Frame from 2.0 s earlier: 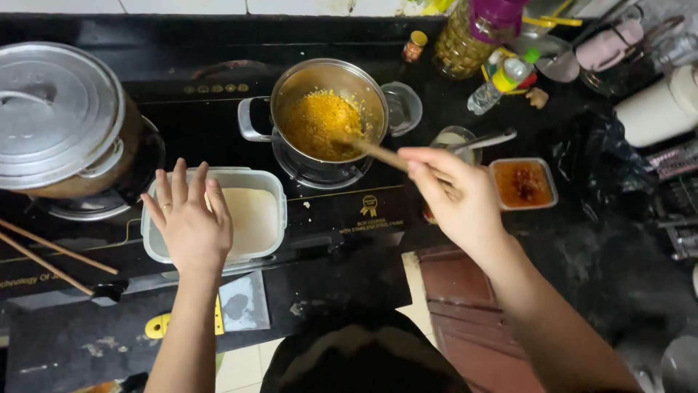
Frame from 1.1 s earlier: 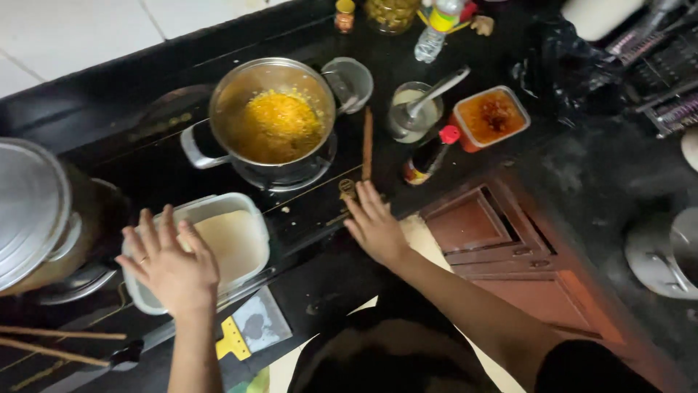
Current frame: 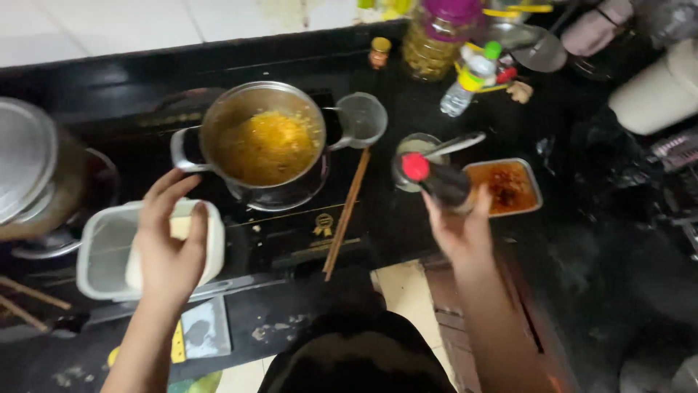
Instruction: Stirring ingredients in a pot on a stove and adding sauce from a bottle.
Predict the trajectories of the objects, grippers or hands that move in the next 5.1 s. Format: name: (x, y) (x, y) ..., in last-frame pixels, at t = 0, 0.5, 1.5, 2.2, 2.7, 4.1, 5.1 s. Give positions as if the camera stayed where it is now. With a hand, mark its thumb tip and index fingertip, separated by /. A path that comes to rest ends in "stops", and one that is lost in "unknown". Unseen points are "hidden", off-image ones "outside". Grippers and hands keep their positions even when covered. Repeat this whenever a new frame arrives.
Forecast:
sauce bottle with red cap and orange label: (445, 184) (372, 97) (290, 74) (307, 73) (274, 86) (268, 78) (263, 79)
left hand: (201, 204)/(193, 180) (172, 194)/(157, 175) (147, 192)/(148, 176) (148, 192)/(150, 177) (235, 158)/(195, 91) (269, 101)/(248, 76) (262, 91)/(243, 88)
right hand: (486, 185)/(455, 175) (388, 84)/(400, 68) (277, 81)/(298, 30) (298, 79)/(327, 36) (261, 94)/(283, 50) (246, 96)/(269, 50) (237, 93)/(263, 61)

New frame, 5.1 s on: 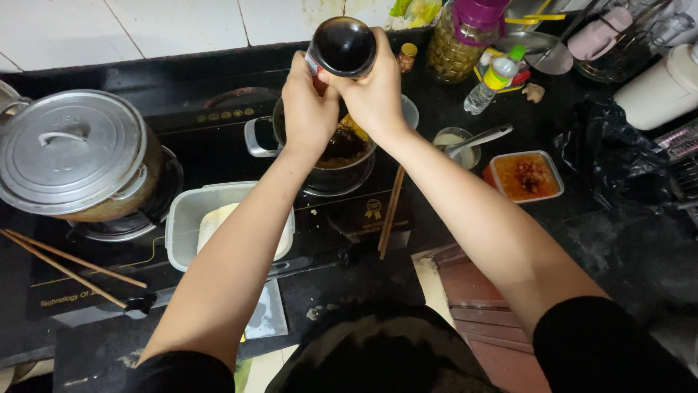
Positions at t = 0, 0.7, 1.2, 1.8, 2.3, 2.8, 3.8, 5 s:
sauce bottle with red cap and orange label: (339, 60) (334, 63) (334, 66) (345, 61) (345, 76) (346, 80) (352, 67) (351, 70)
left hand: (334, 73)/(320, 69) (332, 76)/(321, 72) (333, 80)/(322, 73) (339, 79)/(325, 82) (357, 123)/(347, 48) (357, 104)/(347, 57) (343, 85)/(332, 52) (343, 80)/(334, 60)
right hand: (318, 72)/(345, 42) (316, 75)/(342, 47) (313, 69)/(338, 49) (308, 83)/(354, 38) (326, 96)/(345, 42) (336, 99)/(348, 44) (336, 83)/(361, 41) (335, 83)/(362, 46)

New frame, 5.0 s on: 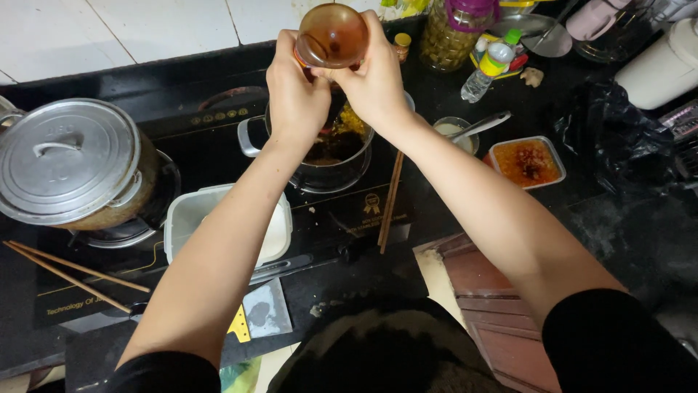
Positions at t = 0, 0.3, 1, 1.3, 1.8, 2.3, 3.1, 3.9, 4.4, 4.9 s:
sauce bottle with red cap and orange label: (329, 52) (330, 56) (328, 50) (327, 50) (339, 72) (330, 73) (329, 49) (321, 42) stops
left hand: (323, 64)/(310, 44) (322, 63)/(312, 47) (321, 57)/(307, 48) (331, 54)/(305, 35) (334, 112)/(330, 27) (335, 97)/(318, 31) (323, 73)/(310, 24) (318, 60)/(297, 21) (318, 61)/(297, 26) (309, 56)/(298, 28)
right hand: (314, 68)/(337, 25) (316, 62)/(338, 30) (316, 60)/(339, 27) (306, 71)/(329, 35) (319, 102)/(318, 53) (315, 88)/(323, 38) (312, 73)/(330, 9) (311, 66)/(329, 11) (305, 62)/(330, 13) (302, 56)/(331, 16)

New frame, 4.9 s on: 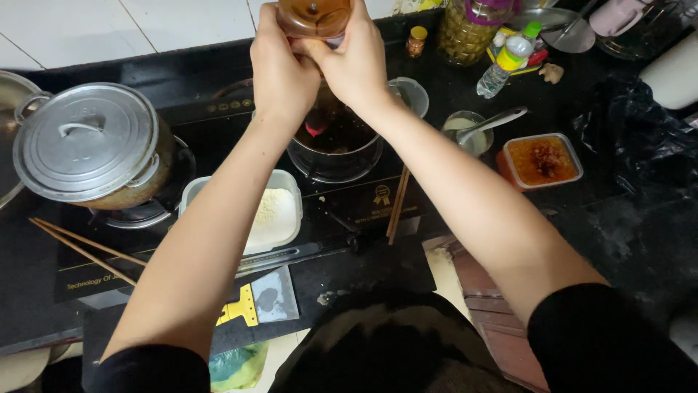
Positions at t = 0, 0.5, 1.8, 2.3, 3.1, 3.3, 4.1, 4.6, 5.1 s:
sauce bottle with red cap and orange label: (315, 29) (321, 27) (330, 50) (366, 95) (390, 116) (408, 117) (509, 152) (530, 139) (531, 137)
left hand: (303, 41)/(290, 11) (299, 39)/outside (315, 50)/(309, 16) (361, 111)/(347, 48) (350, 151)/(347, 142) (356, 162)/(353, 153) (424, 194)/(431, 185) (515, 177)/(510, 125) (520, 172)/(518, 127)
right hand: (296, 42)/outside (301, 30)/outside (310, 53)/(342, 1) (363, 100)/(382, 68) (395, 115)/(415, 99) (422, 113)/(438, 107) (517, 147)/(540, 144) (525, 135)/(545, 132) (525, 149)/(542, 114)

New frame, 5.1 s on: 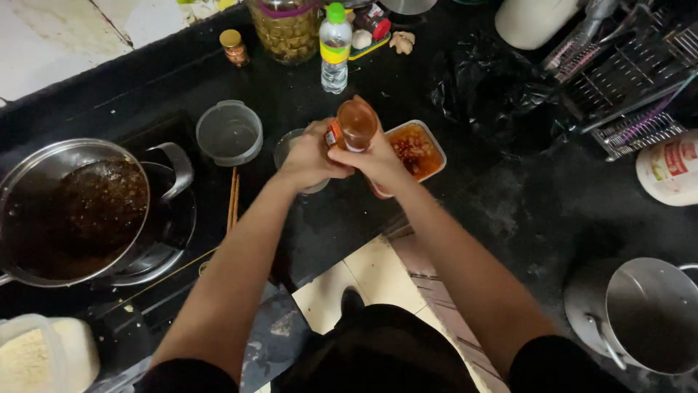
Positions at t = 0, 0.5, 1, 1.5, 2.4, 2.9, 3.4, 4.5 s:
sauce bottle with red cap and orange label: (348, 130) (343, 140) (343, 136) (339, 140) (372, 148) (387, 145) (384, 179) (12, 324)
left hand: (349, 171)/(339, 118) (344, 175)/(347, 139) (342, 172)/(345, 141) (343, 164)/(338, 141) (278, 145)/(275, 137) (278, 179)/(269, 162) (226, 251)/(222, 224) outside
right hand: (333, 152)/(353, 101) (331, 152)/(338, 118) (326, 149)/(335, 118) (328, 142)/(337, 116) (396, 120)/(398, 125) (431, 131)/(419, 139) (428, 173)/(415, 171) (107, 368)/(110, 297)

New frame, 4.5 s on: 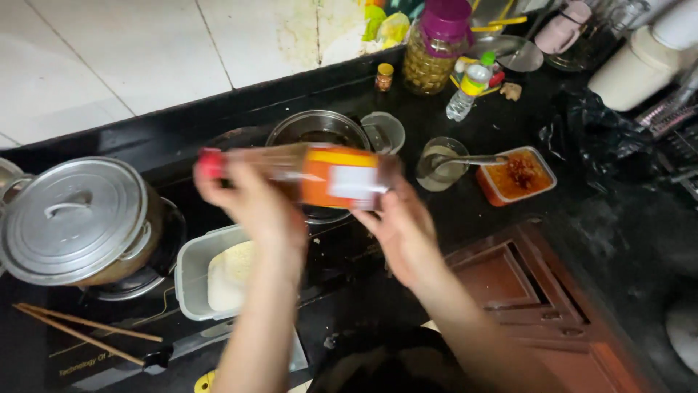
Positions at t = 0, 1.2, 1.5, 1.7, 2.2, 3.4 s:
sauce bottle with red cap and orange label: (316, 176) (352, 203) (364, 204) (353, 183) (342, 125) (316, 100)
left hand: (239, 157)/(208, 154) (261, 147)/(246, 148) (283, 140)/(266, 139) (296, 128)/(291, 129) (302, 109)/(332, 108) (313, 118)/(296, 80)
right hand: (393, 196)/(382, 165) (455, 159)/(464, 146) (437, 168)/(448, 150) (378, 187)/(402, 131) (321, 158)/(342, 97) (307, 120)/(313, 80)

